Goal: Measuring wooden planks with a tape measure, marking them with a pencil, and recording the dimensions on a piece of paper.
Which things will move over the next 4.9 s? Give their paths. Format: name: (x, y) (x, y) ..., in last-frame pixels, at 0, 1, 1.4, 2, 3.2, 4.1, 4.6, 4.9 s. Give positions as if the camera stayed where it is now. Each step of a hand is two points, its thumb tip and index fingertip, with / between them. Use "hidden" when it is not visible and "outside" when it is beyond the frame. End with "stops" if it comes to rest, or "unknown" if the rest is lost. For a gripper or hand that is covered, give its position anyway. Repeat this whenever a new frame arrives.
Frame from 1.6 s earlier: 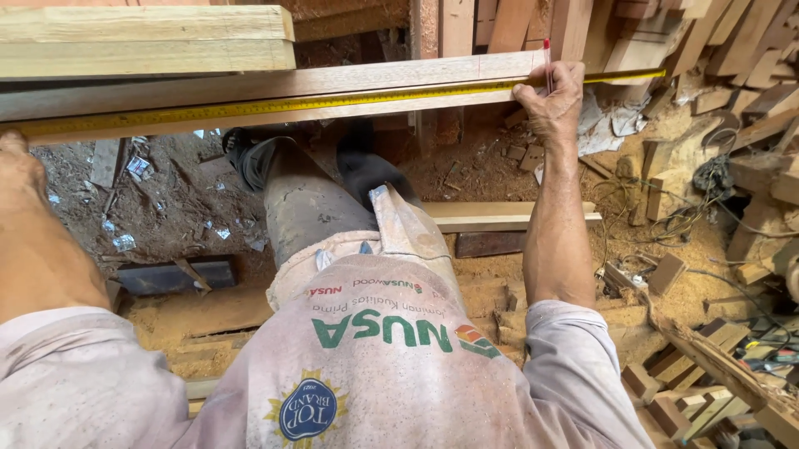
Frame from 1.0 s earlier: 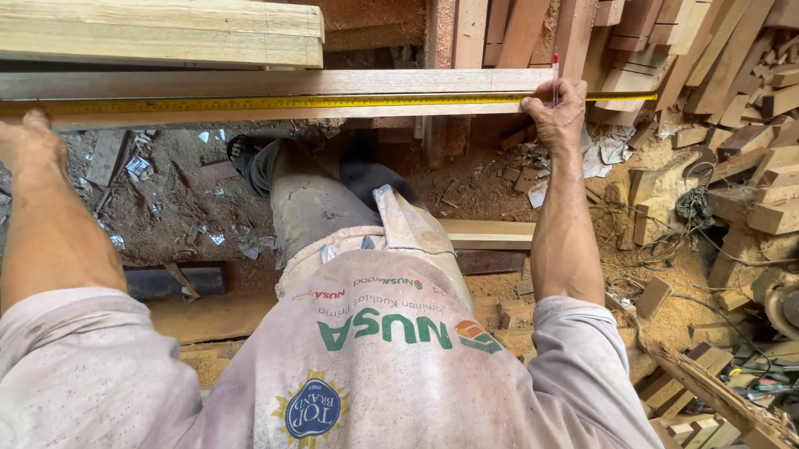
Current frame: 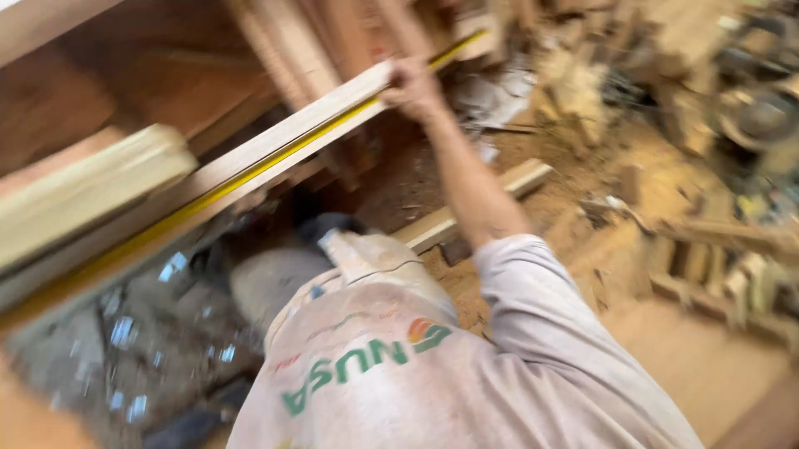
yellow measuring tape strip: (285, 152) (228, 200) (232, 195) (228, 199) (222, 202) (214, 205) (206, 213) (198, 215)
red-tipped pencil: hidden (400, 69) (400, 68) (400, 69) (397, 68) (399, 69) (268, 175) (186, 242)
right hand: (383, 96)/(386, 86) (391, 102)/(396, 87) (392, 101)/(397, 85) (391, 101)/(398, 86) (389, 102)/(394, 88) (390, 103)/(396, 87) (307, 154)/(310, 153) (187, 237)/(184, 222)

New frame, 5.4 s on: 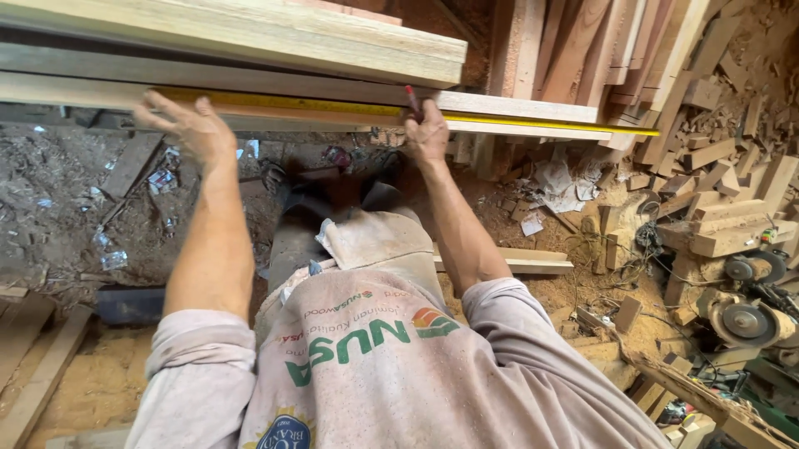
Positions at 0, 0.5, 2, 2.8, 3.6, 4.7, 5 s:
yellow measuring tape strip: (402, 112) (397, 114) (395, 121) (379, 122) (240, 98) (117, 85) (117, 85)
red-tipped pencil: (413, 104) (416, 102) (415, 101) (416, 105) (268, 90) outside outside
left hand: (200, 100)/(142, 94) (208, 95)/(143, 91) (207, 95)/(141, 87) (189, 101)/(125, 86) outside outside outside
right hand: (414, 117)/(416, 119) (411, 115)/(412, 114) (405, 115)/(409, 112) (401, 117)/(414, 116) (257, 104)/(272, 100) outside outside

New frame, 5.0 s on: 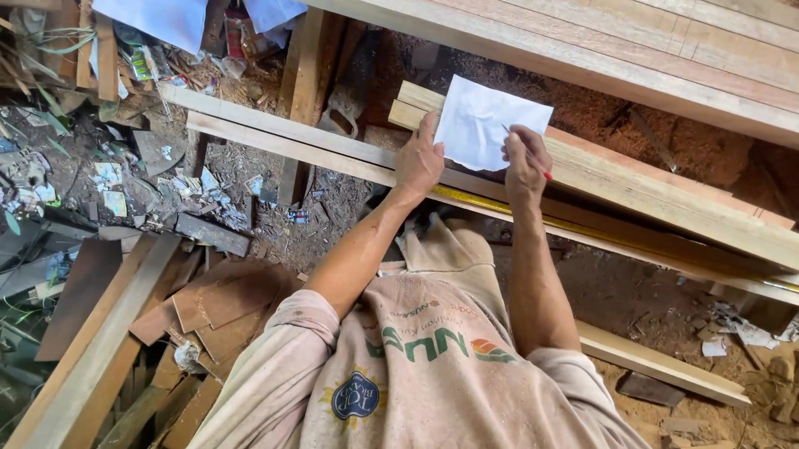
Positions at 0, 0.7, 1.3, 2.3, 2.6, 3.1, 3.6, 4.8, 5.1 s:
red-tipped pencil: (528, 152) (503, 136) (495, 140) stops
right hand: (515, 135)/(513, 130) (479, 125)/(484, 122) (472, 136)/(477, 137) stops

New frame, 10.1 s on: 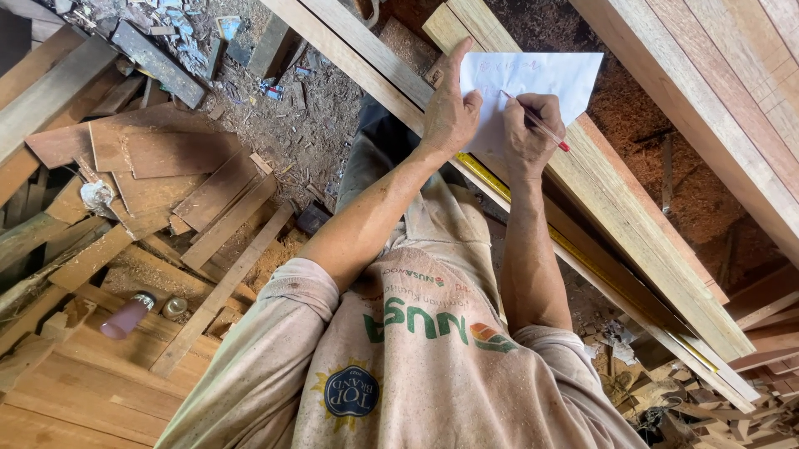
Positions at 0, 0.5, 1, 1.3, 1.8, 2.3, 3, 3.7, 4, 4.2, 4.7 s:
red-tipped pencil: (534, 120) (534, 121) (534, 122) (535, 123) (538, 123) (535, 119) (532, 116) (532, 116) (561, 146) (552, 168) (536, 211)
white sheet of paper: (526, 97) (526, 98) (525, 97) (525, 97) (517, 92) (515, 91) (516, 92) (514, 91) (513, 83) (511, 70) (509, 65)
left hand: (476, 93)/(467, 41) (476, 93)/(468, 41) (475, 95)/(469, 42) (476, 93)/(468, 42) (469, 85)/(462, 38) (475, 83)/(459, 30) (469, 77)/(458, 29) (468, 77)/(458, 29) (467, 70)/(455, 28) (476, 58)/(453, 18) (412, 90)/(395, 63)
right hand: (516, 102)/(522, 105) (517, 103)/(521, 105) (515, 105)/(519, 106) (517, 107)/(520, 108) (518, 100)/(522, 105) (515, 99)/(520, 102) (512, 98)/(516, 102) (513, 101)/(518, 103) (541, 113)/(533, 120) (540, 151)/(527, 169) (529, 212)/(539, 211)

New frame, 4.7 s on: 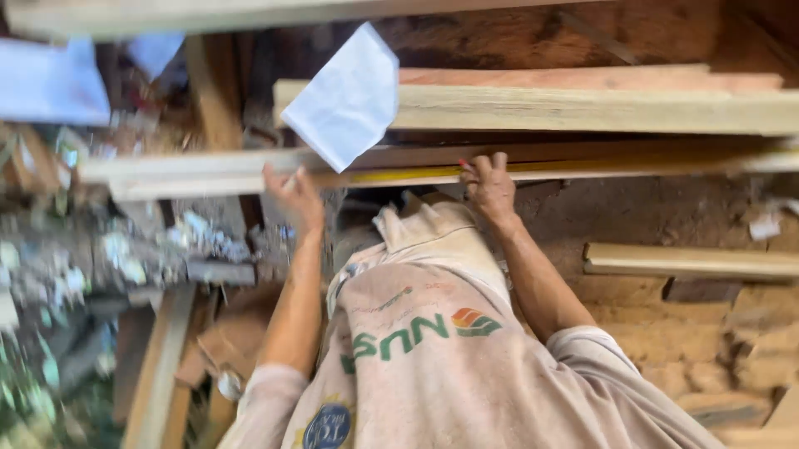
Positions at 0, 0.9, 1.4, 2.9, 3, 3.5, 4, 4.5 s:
yellow measuring tape strip: (549, 166) (499, 263) (511, 270) outside outside outside outside outside
red-tipped pencil: (468, 168) (451, 246) (528, 288) outside outside outside outside hidden
left hand: (302, 170)/(274, 166) (352, 209)/(351, 203) (548, 253)/(550, 253) outside outside outside outside outside
right hand: (464, 174)/(471, 166) (447, 248)/(454, 249) (520, 292)/(523, 286) outside outside outside outside outside

